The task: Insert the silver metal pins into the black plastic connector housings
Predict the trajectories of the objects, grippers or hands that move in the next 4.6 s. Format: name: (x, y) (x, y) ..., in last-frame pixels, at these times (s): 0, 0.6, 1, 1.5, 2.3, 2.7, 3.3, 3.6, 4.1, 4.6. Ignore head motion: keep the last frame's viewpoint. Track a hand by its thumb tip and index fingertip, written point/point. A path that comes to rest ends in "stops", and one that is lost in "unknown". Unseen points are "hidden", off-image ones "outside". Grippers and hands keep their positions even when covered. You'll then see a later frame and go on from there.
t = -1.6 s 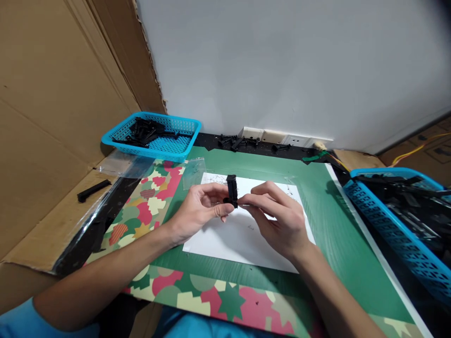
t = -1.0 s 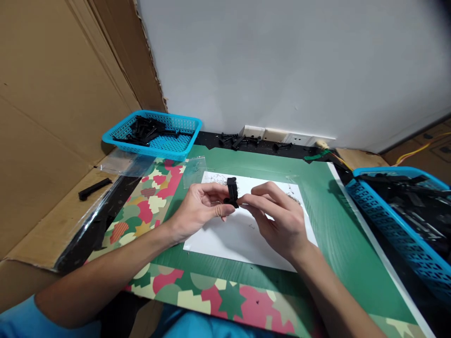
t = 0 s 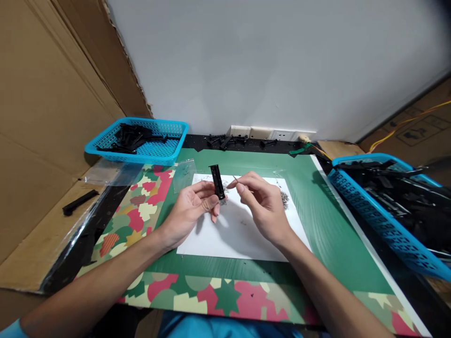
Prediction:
black plastic connector housing: (217, 182) (214, 185) (214, 187) (215, 190) (218, 194) (221, 197) (220, 194) (217, 188) stops
thin silver metal tool: (235, 178) (246, 188) hidden hidden hidden hidden hidden (243, 177) (252, 182) (247, 188)
left hand: (221, 197)/(221, 189) (225, 203)/(217, 195) (226, 205)/(216, 198) (228, 206)/(218, 197) (228, 208)/(217, 198) (230, 210)/(218, 201) (230, 211)/(217, 201) (228, 207)/(219, 197) (227, 203)/(217, 197) (229, 206)/(219, 198)
right hand: (237, 187)/(230, 191) (245, 190)/(247, 188) (245, 186)/(240, 190) (226, 198)/(227, 201) (227, 199)/(231, 208) (226, 198)/(233, 212) (224, 194)/(232, 206) (239, 182)/(232, 190) (251, 180)/(251, 183) (241, 186)/(244, 190)

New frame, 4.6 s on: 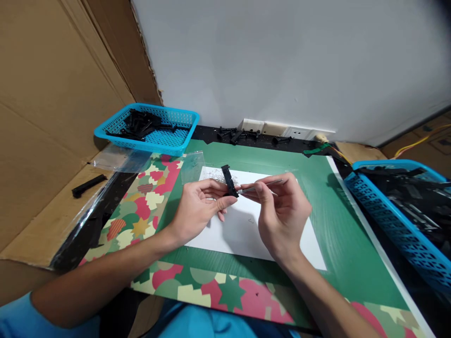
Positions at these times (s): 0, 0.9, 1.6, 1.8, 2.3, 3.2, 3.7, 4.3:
black plastic connector housing: (230, 181) (224, 185) (242, 188) (249, 195) outside hidden hidden hidden
thin silver metal tool: (264, 185) (257, 190) hidden hidden hidden hidden (285, 174) hidden
left hand: (241, 203)/(230, 194) (240, 200)/(227, 195) (237, 195)/(241, 203) (239, 198)/(245, 197) (230, 199)/(239, 211) (229, 190)/(235, 206) (196, 160)/(205, 167) (202, 164)/(210, 172)
right hand: (257, 183)/(259, 187) (253, 185)/(259, 193) (267, 172)/(253, 168) (258, 176)/(249, 180) outside (439, 157)/(435, 150) (283, 174)/(276, 178) (229, 149)/(228, 140)

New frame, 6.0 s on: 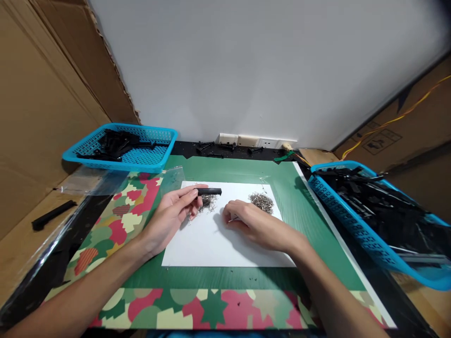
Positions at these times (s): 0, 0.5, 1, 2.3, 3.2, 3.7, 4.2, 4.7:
black plastic connector housing: (208, 192) (209, 188) (218, 202) (218, 196) (212, 203) stops
thin silver metal tool: (235, 221) hidden hidden (229, 225) (238, 238) (239, 240) (242, 241) (247, 235)
left hand: (198, 191)/(204, 185) (210, 207)/(214, 200) (215, 216)/(218, 217) (210, 207)/(214, 207) (216, 227)/(203, 199) (216, 227)/(204, 202) (216, 230)/(206, 202) (213, 226)/(205, 203)
right hand: (235, 220)/(230, 227) (232, 202)/(225, 194) (227, 217)/(221, 202) (224, 212)/(217, 217) (222, 216)/(215, 221) (228, 216)/(216, 219) (235, 219)/(214, 225) (223, 218)/(215, 222)

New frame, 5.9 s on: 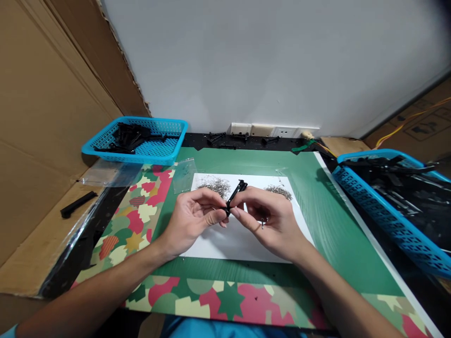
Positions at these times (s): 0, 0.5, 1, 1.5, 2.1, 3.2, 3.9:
black plastic connector housing: (235, 194) (235, 196) (233, 199) (233, 206) (238, 208) (233, 215) (230, 214)
thin silver metal tool: (262, 224) (262, 221) (262, 217) (262, 214) hidden hidden hidden
left hand: (230, 214)/(224, 206) (234, 224)/(223, 212) (230, 207)/(221, 204) (230, 209)/(227, 203) (230, 217)/(232, 209) (231, 219)/(232, 219) (230, 220)/(231, 220)
right hand: (235, 209)/(234, 211) (233, 214)/(233, 217) (256, 197)/(236, 191) (252, 203)/(235, 204) (263, 199)/(248, 201) (230, 204)/(239, 204) (232, 203)/(236, 209)

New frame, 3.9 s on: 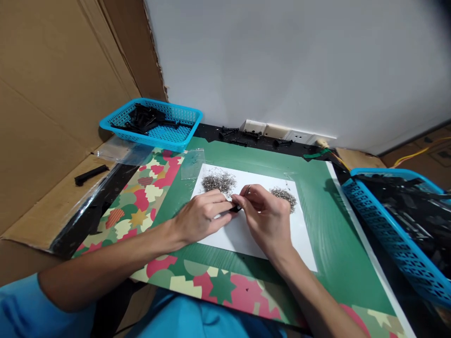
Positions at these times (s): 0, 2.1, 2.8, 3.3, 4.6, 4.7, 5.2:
black plastic connector housing: hidden hidden hidden (229, 183) (224, 167) (226, 168) (227, 169)
left hand: (235, 213)/(235, 213) (229, 195)/(233, 195) (209, 174)/(213, 171) (227, 184)/(233, 177) (223, 180)/(231, 177) (223, 182)/(232, 178) (222, 182)/(231, 180)

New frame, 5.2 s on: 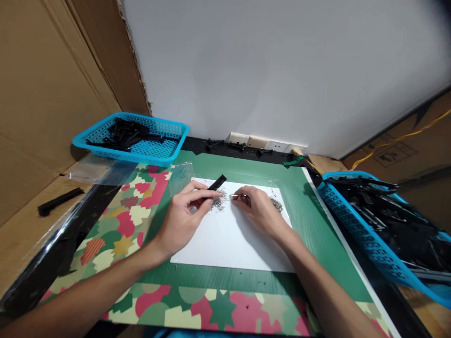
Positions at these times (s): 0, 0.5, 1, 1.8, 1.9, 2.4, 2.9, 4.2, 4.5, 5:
black plastic connector housing: (216, 184) (219, 188) (222, 191) (228, 198) (227, 198) (217, 181) (226, 194) (223, 191) (226, 195) (227, 198)
thin silver metal tool: (236, 196) (236, 197) (240, 189) (230, 214) (231, 218) (238, 219) (237, 226) (237, 224) (242, 231) (240, 232)
left hand: (213, 198)/(221, 194) (213, 201)/(224, 200) (220, 205)/(229, 203) (219, 202)/(215, 219) (219, 202)/(214, 219) (215, 197)/(224, 196) (225, 212)/(217, 194) (224, 210)/(214, 198) (225, 216)/(215, 203) (225, 219)/(214, 210)
right hand: (236, 199)/(232, 200) (236, 200)/(232, 201) (234, 191)/(234, 197) (231, 206)/(222, 208) (229, 209)/(223, 209) (235, 207)/(230, 212) (234, 207)/(229, 215) (231, 210)/(225, 213) (231, 216)/(229, 221) (235, 220)/(232, 229)

